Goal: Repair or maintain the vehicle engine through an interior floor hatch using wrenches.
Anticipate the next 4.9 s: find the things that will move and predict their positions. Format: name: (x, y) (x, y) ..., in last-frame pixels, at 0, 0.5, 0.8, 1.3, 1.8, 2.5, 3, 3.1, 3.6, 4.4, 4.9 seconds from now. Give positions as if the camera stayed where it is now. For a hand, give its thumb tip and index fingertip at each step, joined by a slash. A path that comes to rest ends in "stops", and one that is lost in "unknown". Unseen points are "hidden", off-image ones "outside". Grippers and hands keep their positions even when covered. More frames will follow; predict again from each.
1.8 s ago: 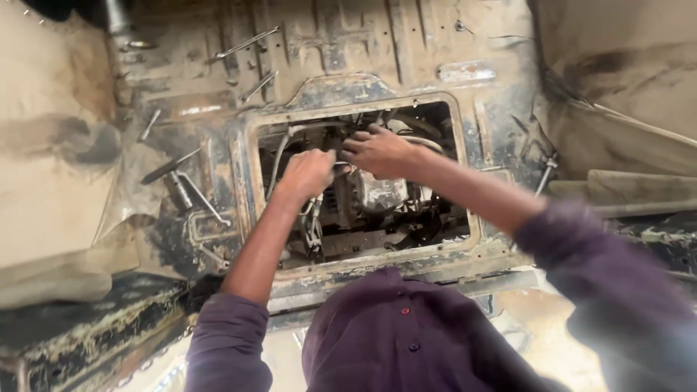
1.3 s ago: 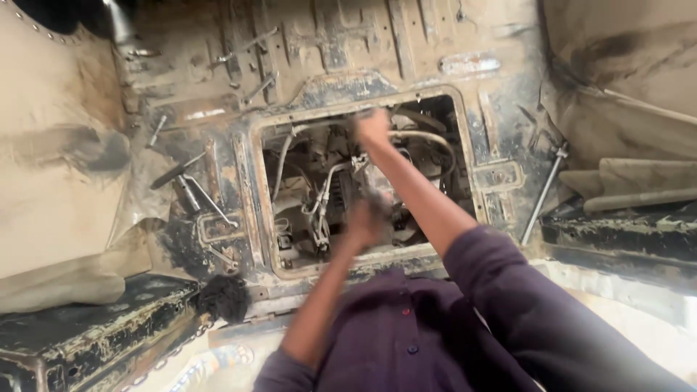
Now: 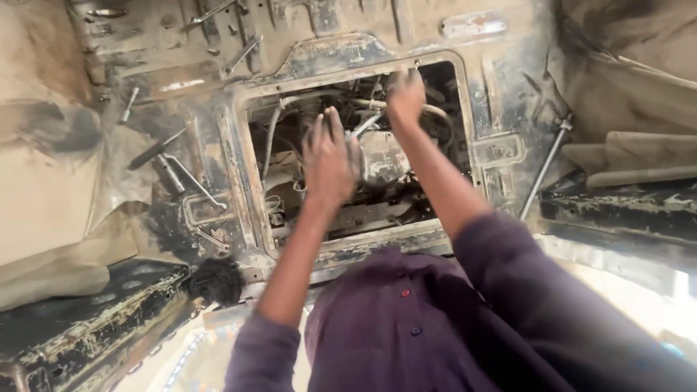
silver T-handle socket wrench: (360, 130) (349, 161) (350, 153) (350, 133) (350, 139) (330, 148) (346, 132) (352, 131) (353, 125) (370, 132) (357, 146)
left hand: (355, 135)/(331, 108) (370, 234)/(372, 215) (337, 172)/(309, 134) (351, 104)/(329, 58) (351, 167)/(338, 168) (336, 159)/(310, 135) (357, 177)/(345, 180) (364, 183)/(346, 188) (337, 160)/(333, 147) (364, 153)/(366, 140) (357, 156)/(358, 140)
right hand: (402, 66)/(399, 75) (303, 198)/(309, 188) (301, 197)/(304, 181) (341, 188)/(340, 179) (369, 81)/(372, 56) (354, 140)/(325, 139) (347, 137)/(362, 107) (355, 138)/(347, 112) (348, 129)/(355, 130) (354, 131)/(374, 133) (363, 152)/(335, 141)

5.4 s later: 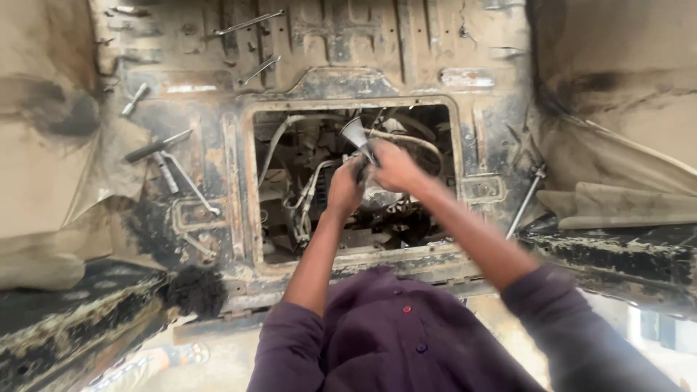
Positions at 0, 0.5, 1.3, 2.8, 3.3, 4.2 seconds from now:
silver T-handle socket wrench: (368, 152) (376, 159) (370, 162) (370, 164) (373, 166) (381, 154)
left hand: (361, 173)/(365, 158) (369, 172)/(368, 161) (371, 175)/(365, 157) (366, 175)/(371, 164) (373, 166)/(370, 160) (381, 169)/(387, 154)
right hand: (366, 165)/(376, 144) (374, 162)/(395, 145) (374, 167)/(360, 162) (375, 166)/(361, 166) (447, 168)/(443, 164) (475, 226)/(479, 219)

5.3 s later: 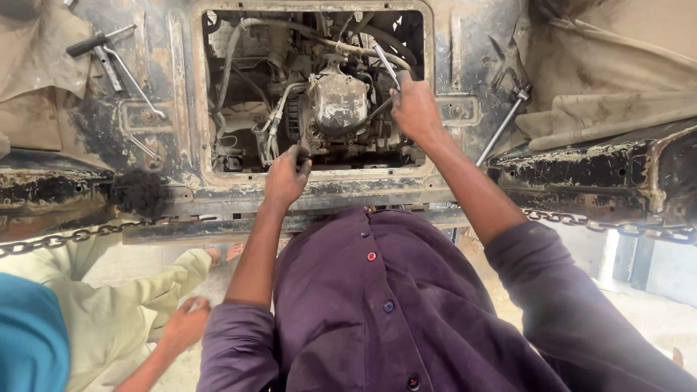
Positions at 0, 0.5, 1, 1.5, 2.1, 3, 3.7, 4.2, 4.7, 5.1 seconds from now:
silver T-handle socket wrench: (396, 85) (390, 103) (380, 85) (372, 98) (381, 90) (375, 116) (382, 103) (386, 111) (367, 89) (383, 85)
left hand: (309, 163)/(304, 157) (364, 110)/(352, 67) (360, 83)/(366, 75) (373, 112)/(375, 129) (358, 126)/(347, 103) (375, 129)/(381, 114) (370, 124)/(377, 106) (371, 121)/(376, 118) (364, 102)/(372, 96) (379, 96)/(377, 100)
right hand: (393, 87)/(399, 89) (391, 121)/(397, 96) (382, 96)/(384, 81) (357, 93)/(351, 61) (377, 99)/(380, 83) (384, 116)/(367, 110) (374, 102)/(360, 101) (373, 117)/(365, 117) (367, 95)/(381, 80) (378, 89)/(382, 92)

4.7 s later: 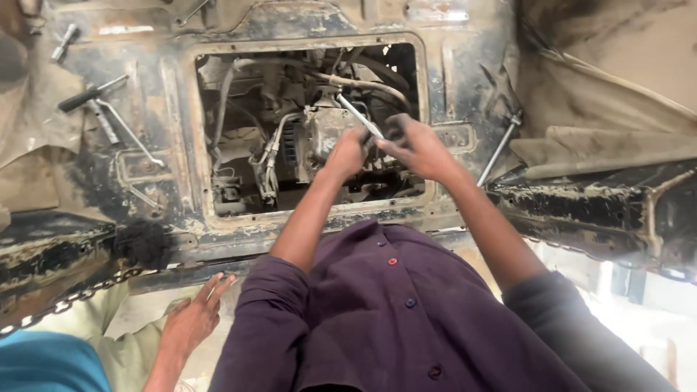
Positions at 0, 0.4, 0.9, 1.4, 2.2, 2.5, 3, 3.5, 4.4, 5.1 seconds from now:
silver T-handle socket wrench: (374, 131) (389, 127) (393, 125) (392, 134) (389, 135) (384, 131) (385, 131) (382, 130) (380, 129) (388, 132)
left hand: (369, 139)/(376, 133) (385, 135)/(382, 137) (387, 134)/(387, 139) (376, 149)/(385, 140) (379, 143)/(386, 143) (377, 129)/(384, 144) (381, 142)/(383, 137) (380, 140)/(379, 137) (379, 142)/(380, 137) (374, 141)/(385, 139)
right hand: (378, 143)/(389, 125) (388, 135)/(390, 136) (389, 131)/(391, 133) (386, 139)/(406, 129) (392, 146)/(387, 134) (384, 128)/(404, 113) (390, 130)/(408, 120) (389, 129)/(384, 122) (382, 138)/(363, 121) (436, 140)/(437, 137)

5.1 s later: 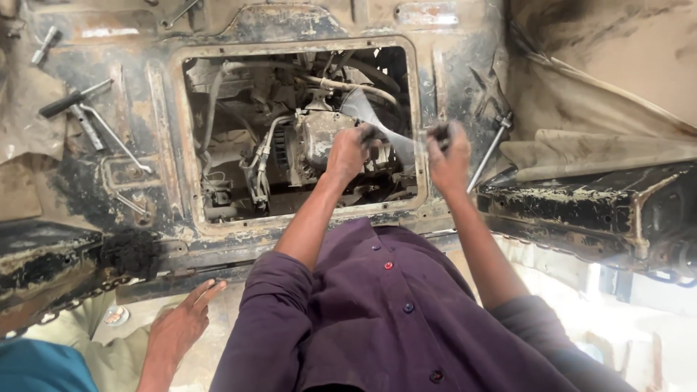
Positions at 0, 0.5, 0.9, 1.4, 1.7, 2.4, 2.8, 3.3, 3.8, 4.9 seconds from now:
silver T-handle socket wrench: (383, 131) (391, 135) (396, 141) (391, 134) (390, 139) (367, 120) (240, 133) (238, 145) (242, 152) (276, 105)
left hand: (368, 140)/(379, 138) (386, 144)/(384, 145) (380, 148)/(386, 148) (385, 140)/(384, 135) (373, 141)/(368, 138) (365, 143)/(361, 123) (272, 123)/(282, 136) (265, 128)/(271, 140) (269, 132)/(273, 140) (295, 97)/(293, 104)
right hand: (431, 139)/(433, 136) (394, 193)/(409, 174) (386, 196)/(391, 177) (376, 184)/(380, 162) (361, 163)/(360, 160) (350, 157)/(349, 154) (363, 124)/(358, 124) (337, 121)/(351, 126) (345, 128)/(343, 125) (338, 119)/(349, 119)

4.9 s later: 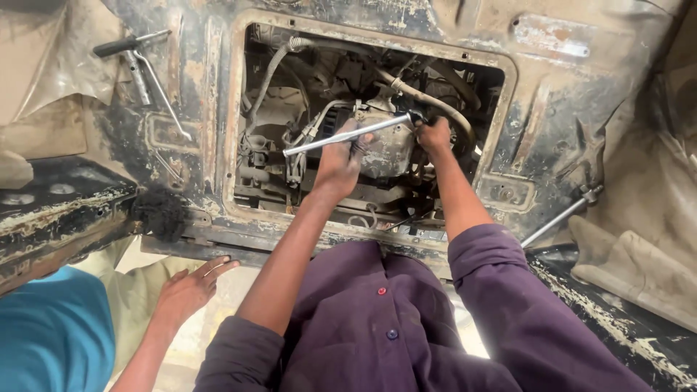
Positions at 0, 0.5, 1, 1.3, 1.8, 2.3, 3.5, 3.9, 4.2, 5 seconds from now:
silver T-handle socket wrench: (348, 135) (345, 148) (343, 149) (340, 143) (341, 143) (343, 146) stops
left hand: (374, 133)/(368, 138) (366, 145)/(363, 142) (362, 145)/(363, 142) (359, 143)/(362, 138) (358, 146)/(364, 140) (355, 152)/(364, 141) stops
right hand: (415, 121)/(429, 121) (407, 130)/(421, 132) (416, 124)/(417, 130) (420, 130)/(430, 128) (419, 139)/(429, 134) (420, 122)/(431, 115) (413, 133)/(429, 124) (416, 131)/(430, 123) (409, 128)/(428, 131) (416, 124)/(432, 131)

